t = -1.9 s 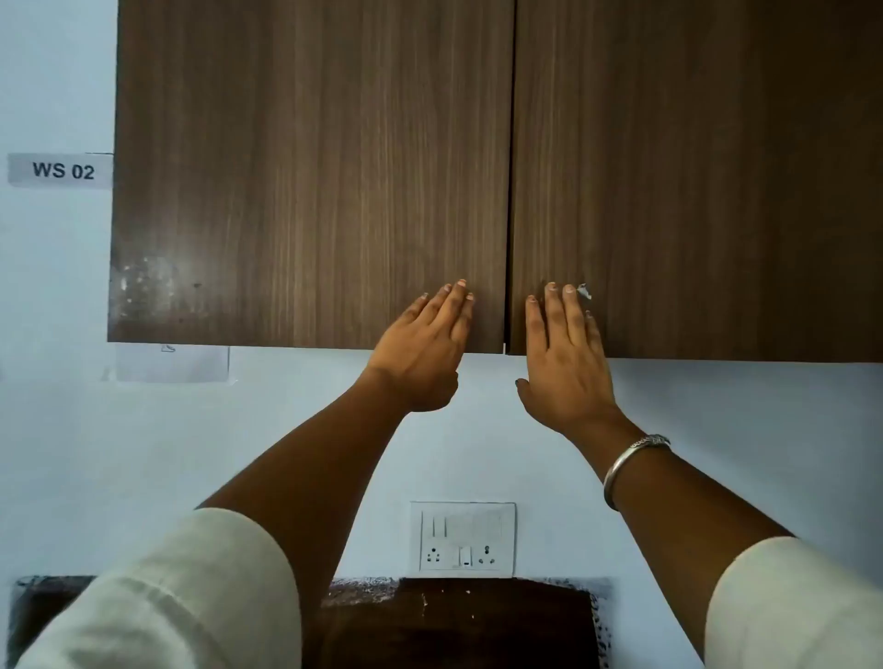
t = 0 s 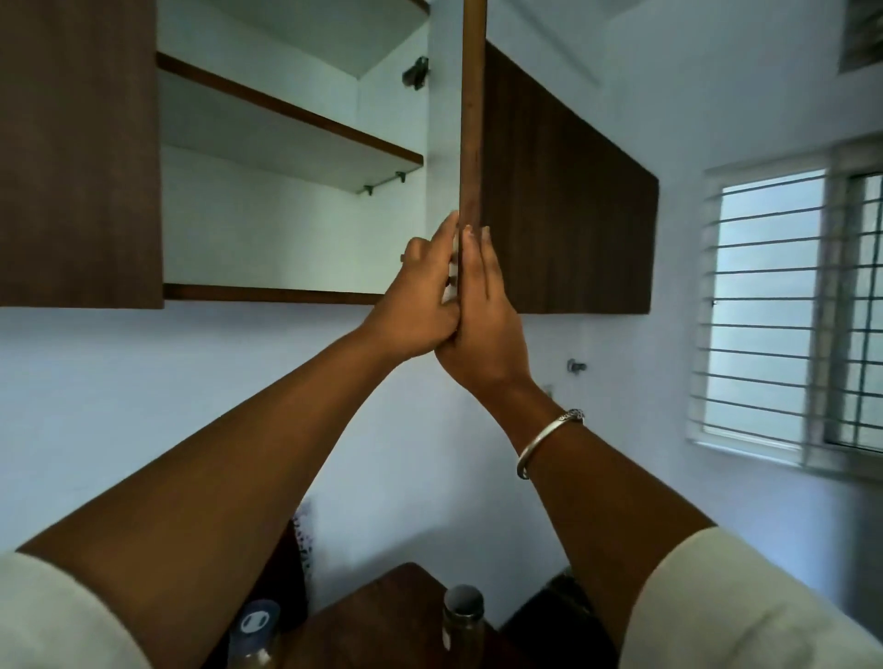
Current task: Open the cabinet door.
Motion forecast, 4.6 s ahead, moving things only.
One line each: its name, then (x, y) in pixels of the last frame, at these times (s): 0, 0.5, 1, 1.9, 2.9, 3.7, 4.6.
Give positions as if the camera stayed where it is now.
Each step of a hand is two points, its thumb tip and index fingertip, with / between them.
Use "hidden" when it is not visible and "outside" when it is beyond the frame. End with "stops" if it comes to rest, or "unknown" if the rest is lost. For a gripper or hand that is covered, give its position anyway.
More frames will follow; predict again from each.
wooden cabinet door: (459, 152) (532, 176) (554, 188) (512, 187) (512, 187) (512, 187) hidden
wooden cabinet door: (77, 152) (77, 152) (77, 152) (77, 152) (77, 152) outside hidden
left hand: (473, 283)/(461, 201) (629, 293)/(610, 225) (671, 300)/(658, 251) (447, 363)/(444, 296) (151, 318)/(145, 249) (137, 295)/(175, 240) unknown

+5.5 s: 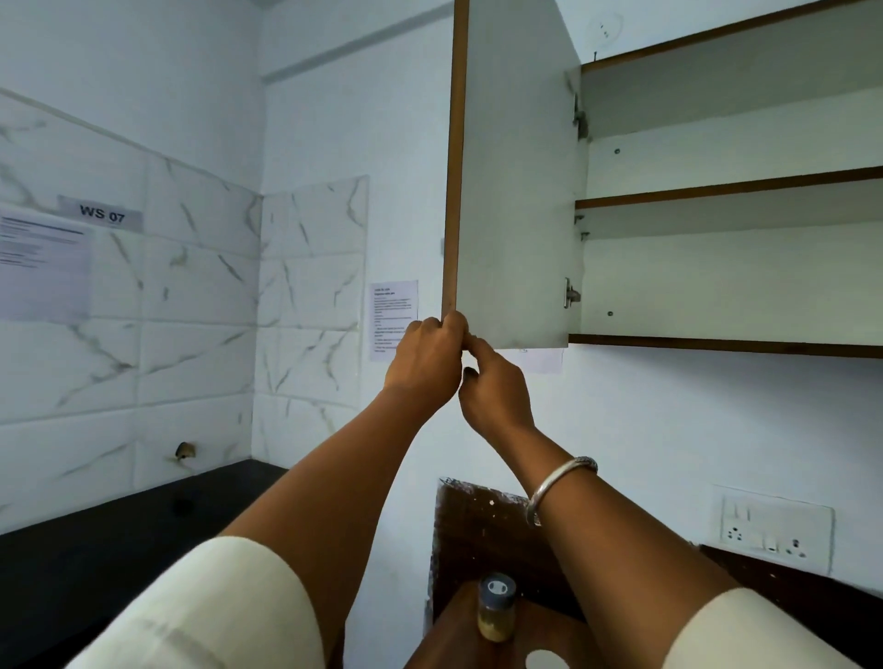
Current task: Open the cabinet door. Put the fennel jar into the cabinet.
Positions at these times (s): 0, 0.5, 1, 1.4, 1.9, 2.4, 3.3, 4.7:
wooden cabinet door: (513, 179) (492, 273) stops
glass fennel jar with steel lid: hidden outside outside outside outside outside outside (655, 583)
left hand: (450, 345)/(457, 326) (462, 453)/(480, 380) (452, 627)/(453, 549) outside/(370, 652) outside outside/(362, 666) outside/(477, 666) (661, 657)/(606, 543)
right hand: (470, 365)/(456, 328) (462, 454)/(476, 386) (450, 631)/(462, 573) outside/(392, 663) outside outside outside (662, 634)/(680, 557)

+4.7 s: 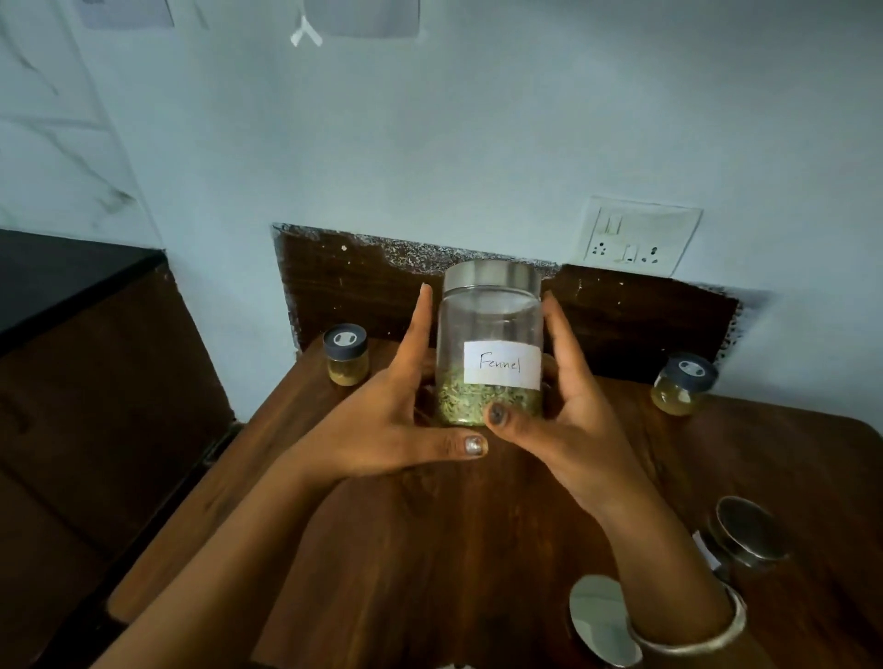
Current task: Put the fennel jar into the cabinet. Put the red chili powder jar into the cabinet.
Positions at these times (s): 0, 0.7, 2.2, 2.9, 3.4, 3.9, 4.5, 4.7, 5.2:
glass fennel jar with steel lid: (490, 345) (472, 323) outside outside outside outside outside hidden hidden
left hand: (484, 440)/(429, 286) (458, 401)/(436, 270) outside outside outside outside (499, 217)/(515, 120) (529, 338)/(551, 257) (578, 607)/(609, 497)
right hand: (485, 425)/(540, 291) (490, 411)/(548, 277) outside outside outside outside (498, 205)/(530, 122) (519, 321)/(563, 257) (570, 569)/(624, 498)

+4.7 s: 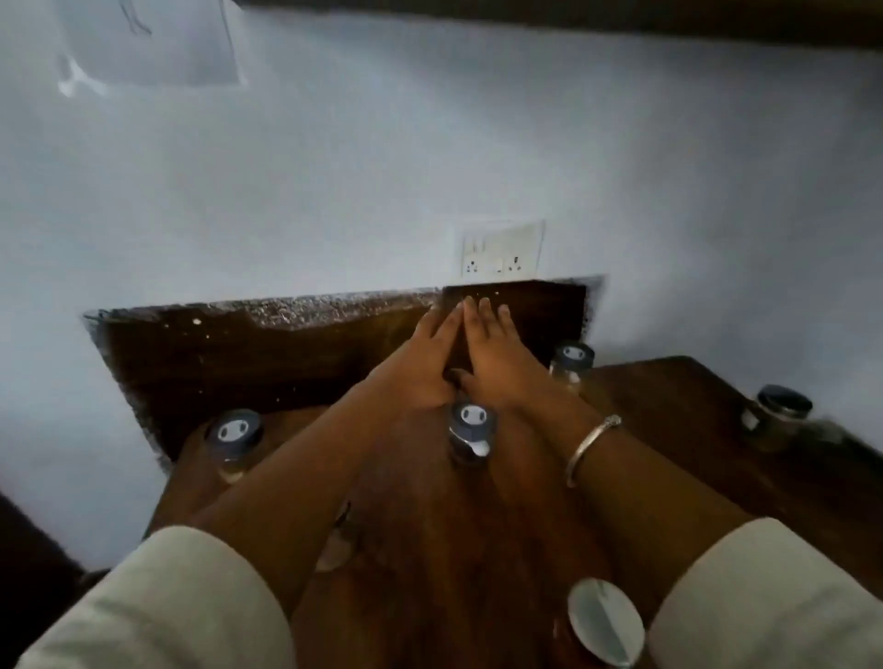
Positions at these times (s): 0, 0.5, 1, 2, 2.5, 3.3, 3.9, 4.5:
red chili powder jar with steel lid: (599, 628) (599, 628) (629, 651) (566, 503) (569, 481) (546, 477) (544, 467) (524, 468)
left hand: (461, 386)/(458, 300) (582, 633)/(569, 508) outside/(587, 562) (577, 510)/(505, 438) (576, 508)/(486, 405) (543, 531)/(465, 393) (537, 538)/(453, 390) (519, 532)/(449, 389)
right hand: (446, 371)/(469, 298) (562, 598)/(580, 504) (583, 633)/(596, 559) (552, 458)/(553, 441) (549, 477)/(540, 442) (559, 524)/(557, 413) (578, 523)/(556, 398) (545, 533)/(543, 398)

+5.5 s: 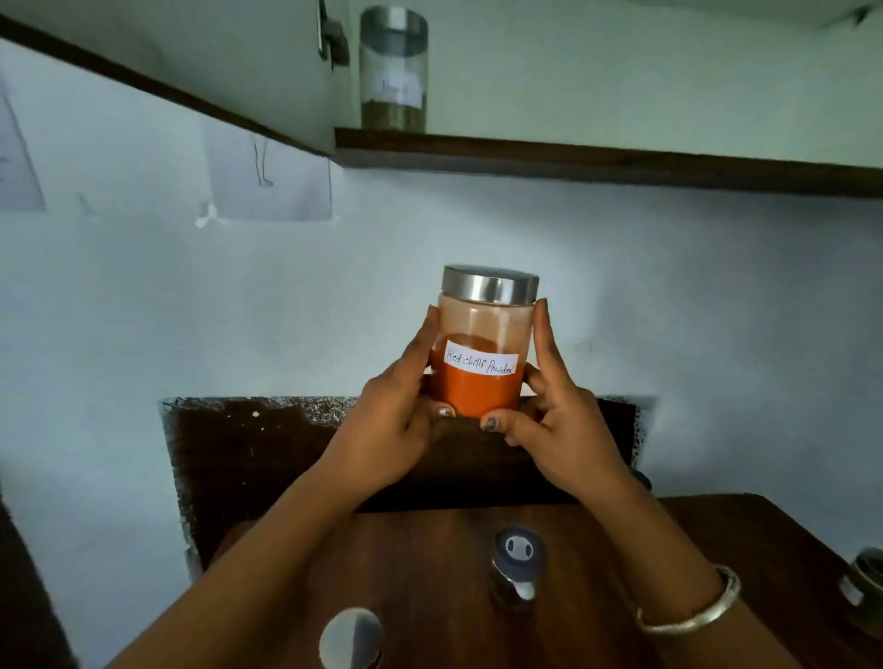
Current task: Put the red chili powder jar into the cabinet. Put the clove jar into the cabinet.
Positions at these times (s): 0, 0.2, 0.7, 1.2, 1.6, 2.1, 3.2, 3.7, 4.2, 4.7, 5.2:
red chili powder jar with steel lid: (483, 342) (484, 233) (493, 82) (473, 84) (470, 90) (460, 102) stops
left hand: (438, 398)/(442, 307) (456, 287)/(457, 196) (473, 132)/(466, 38) (467, 126)/(453, 85) (471, 138)/(456, 77) (475, 189)/(461, 110) outside/(700, 607) outside/(708, 624) outside/(703, 603) outside/(725, 553) (802, 662)/(680, 536)
right hand: (476, 411)/(547, 301) (474, 296)/(553, 181) (493, 131)/(548, 34) (484, 125)/(502, 85) (478, 134)/(497, 90) (457, 179)/(496, 98) outside/(720, 589) outside/(767, 621) outside/(749, 613) (836, 611)/(802, 568) (800, 598)/(750, 546)

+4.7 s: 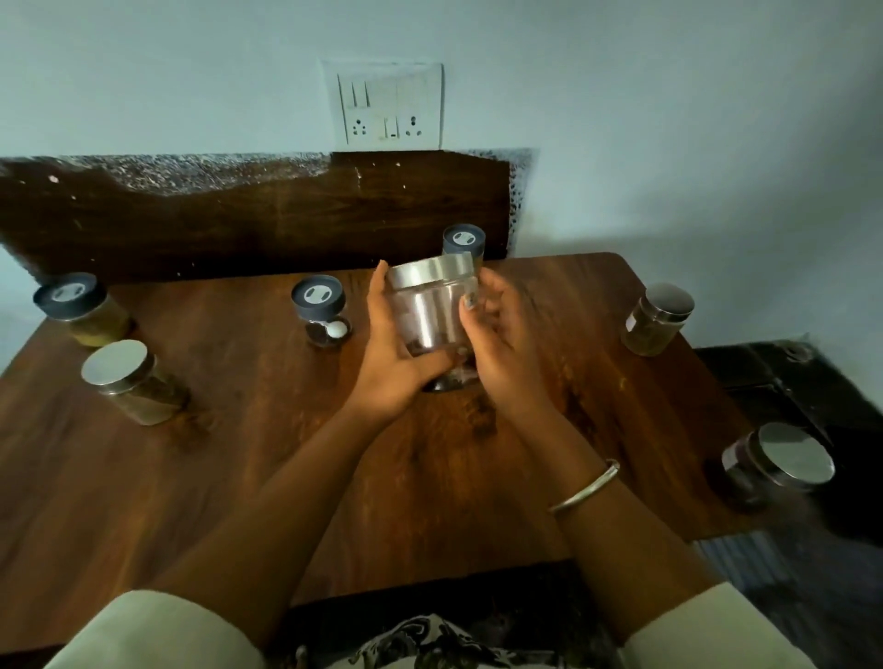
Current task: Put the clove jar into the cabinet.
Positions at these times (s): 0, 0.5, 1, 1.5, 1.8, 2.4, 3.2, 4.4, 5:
glass clove jar with steel lid: (437, 320) (330, 272) (291, 232) (270, 220) (255, 215) (210, 203) (28, 22) outside outside
left hand: (457, 354)/(390, 261) (366, 333)/(316, 239) (331, 307)/(274, 205) (304, 286)/(288, 201) (271, 274)/(272, 197) (243, 275)/(203, 166) (123, 157)/outside outside outside
right hand: (456, 300)/(468, 273) (369, 277)/(391, 246) (315, 252)/(349, 204) (261, 259)/(327, 170) (269, 298)/(329, 187) (231, 289)/(295, 134) (148, 162)/outside outside outside

